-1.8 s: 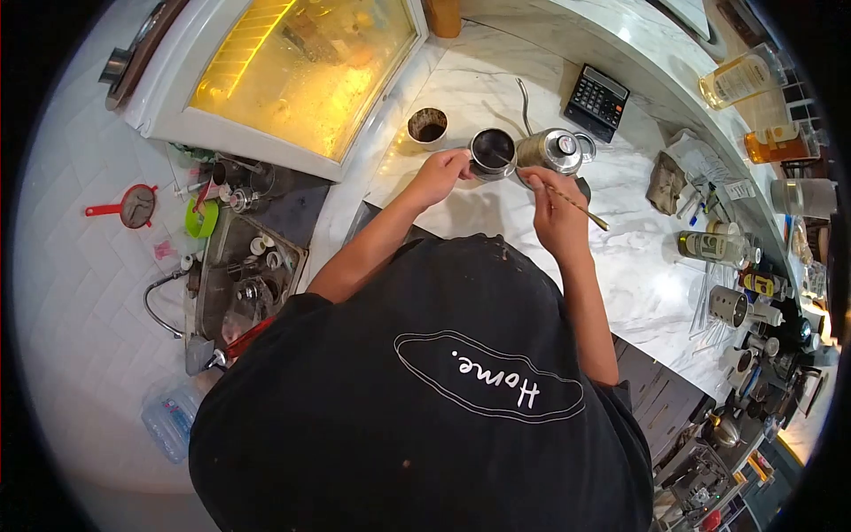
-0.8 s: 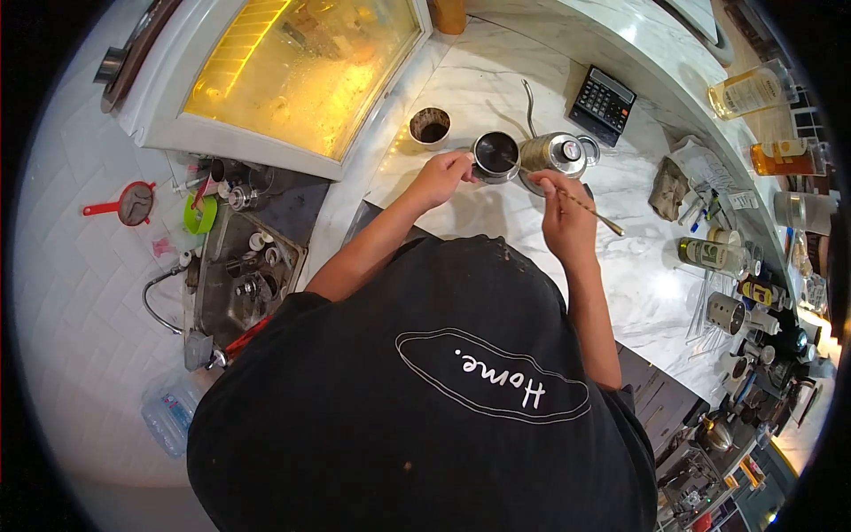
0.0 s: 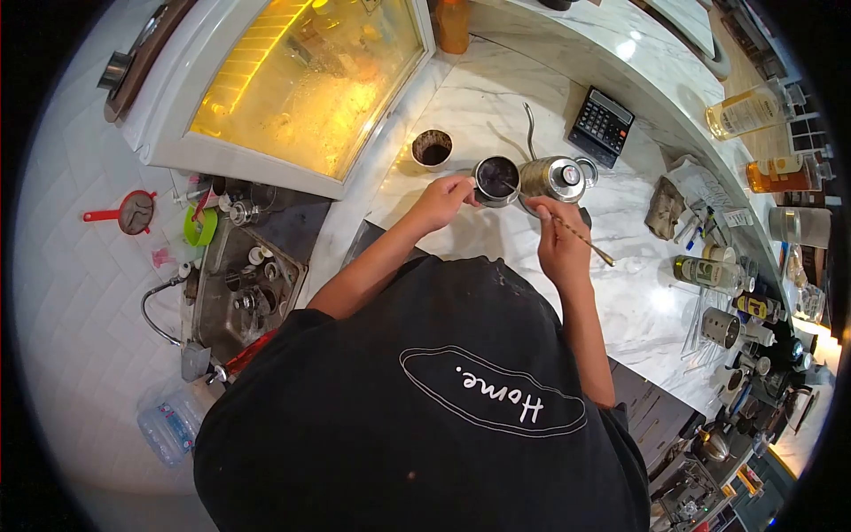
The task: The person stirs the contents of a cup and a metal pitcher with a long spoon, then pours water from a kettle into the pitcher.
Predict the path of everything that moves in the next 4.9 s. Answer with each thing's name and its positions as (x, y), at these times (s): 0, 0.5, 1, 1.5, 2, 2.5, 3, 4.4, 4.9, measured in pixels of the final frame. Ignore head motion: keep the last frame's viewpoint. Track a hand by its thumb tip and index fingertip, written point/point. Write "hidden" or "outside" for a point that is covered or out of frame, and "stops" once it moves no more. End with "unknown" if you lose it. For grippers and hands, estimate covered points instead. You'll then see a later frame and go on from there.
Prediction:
long twisted bar spoon: (558, 219) (575, 212) (575, 215) (566, 220) (568, 231) (572, 235) (573, 230) (573, 222) (567, 219)
left hand: (471, 180)/(470, 200) (471, 184)/(472, 190) (471, 188)/(469, 190) (472, 189)/(471, 189) (471, 189)/(471, 188) (470, 188)/(471, 189) (469, 188)/(471, 189) (459, 184)/(465, 184) (460, 189)/(462, 183)
right hand: (540, 209)/(533, 203) (561, 201)/(559, 201) (565, 205)/(556, 203) (563, 211)/(546, 209) (571, 228)/(558, 219) (579, 235)/(565, 223) (592, 234)/(577, 224) (593, 224)/(576, 216) (591, 226)/(574, 219)

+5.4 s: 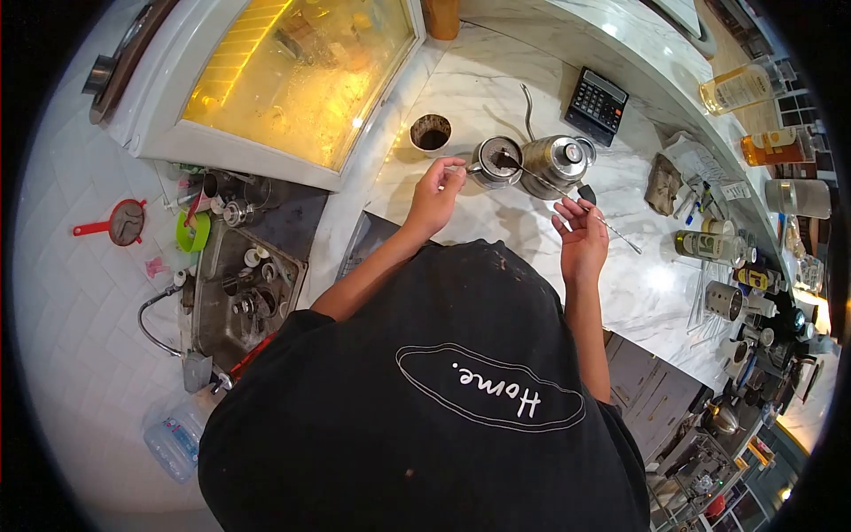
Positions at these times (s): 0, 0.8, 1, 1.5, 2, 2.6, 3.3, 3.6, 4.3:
long twisted bar spoon: (569, 199) (566, 202) (568, 204) (573, 204) (577, 201) (609, 215) (640, 196) (632, 193) (631, 195)
left hand: (462, 172)/(464, 165) (466, 173)/(467, 164) (468, 175)/(469, 164) (469, 176)/(469, 162) (464, 177)/(462, 164) (459, 191)/(450, 169) (467, 207)/(449, 191) (455, 217)/(438, 204) (463, 212)/(444, 201)
right hand: (595, 210)/(579, 200) (593, 214)/(576, 207) (596, 215)/(578, 209) (602, 217)/(585, 211) (608, 215)/(590, 208) (637, 238)/(622, 223) (656, 205)/(644, 196) (647, 200)/(635, 193) (643, 201)/(632, 195)

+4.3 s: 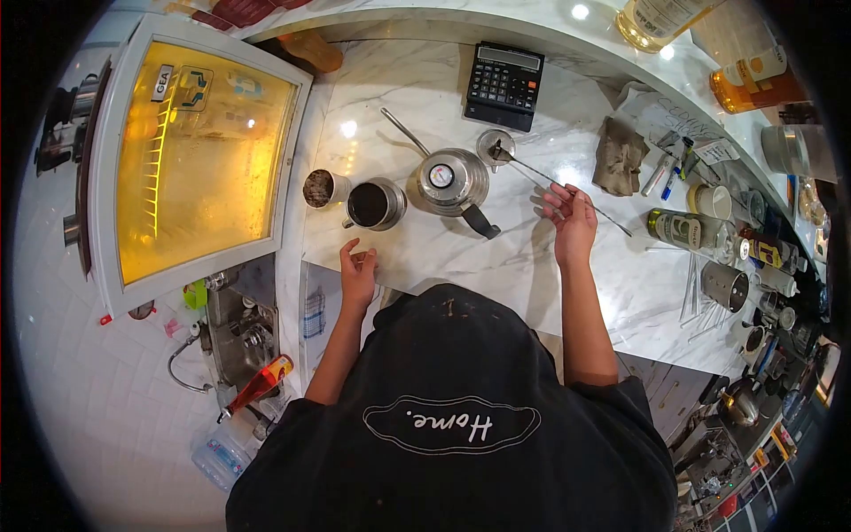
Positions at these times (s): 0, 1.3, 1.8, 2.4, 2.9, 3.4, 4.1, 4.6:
long twisted bar spoon: (562, 188) (404, 268) (380, 280) (366, 291) (367, 287) (373, 284) stops
left hand: (373, 251)/(359, 241) (357, 221)/(357, 222) (361, 219)/(365, 228) (360, 221)/(365, 231) (356, 224)/(362, 234) (359, 222)/(361, 235) (358, 224)/(356, 238) (356, 224)/(353, 241)
right hand: (580, 192)/(565, 186) (394, 262)/(391, 250) (371, 271)/(369, 261) (358, 278)/(353, 271) (361, 276)/(355, 270) (365, 274)/(360, 267) (365, 262)/(357, 254) (368, 270)/(357, 260)

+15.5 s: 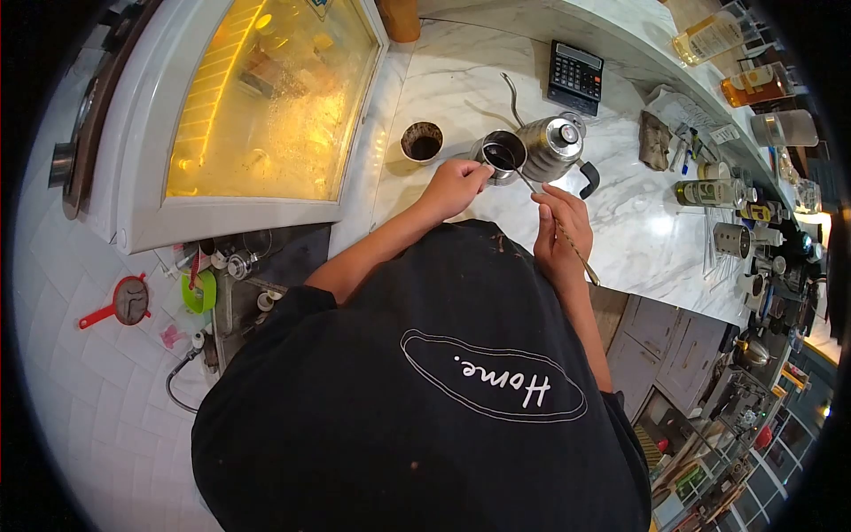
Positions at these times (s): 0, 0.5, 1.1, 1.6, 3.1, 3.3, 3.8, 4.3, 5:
long twisted bar spoon: (555, 218) (556, 218) (551, 217) (550, 216) (629, 215) (654, 209) (658, 177) (635, 160) (636, 150)
left hand: (490, 169)/(474, 189) (488, 170)/(473, 190) (488, 172)/(473, 192) (487, 174)/(474, 194) (480, 204)/(475, 200) (487, 203)/(479, 199) (522, 212)/(515, 209) stops
right hand: (541, 205)/(540, 198) (540, 204)/(540, 196) (538, 201)/(537, 192) (535, 200)/(534, 192) (648, 221)/(626, 210) (675, 217)/(655, 206) (673, 181)/(657, 173) (644, 155)/(630, 154) (654, 155)/(637, 150)

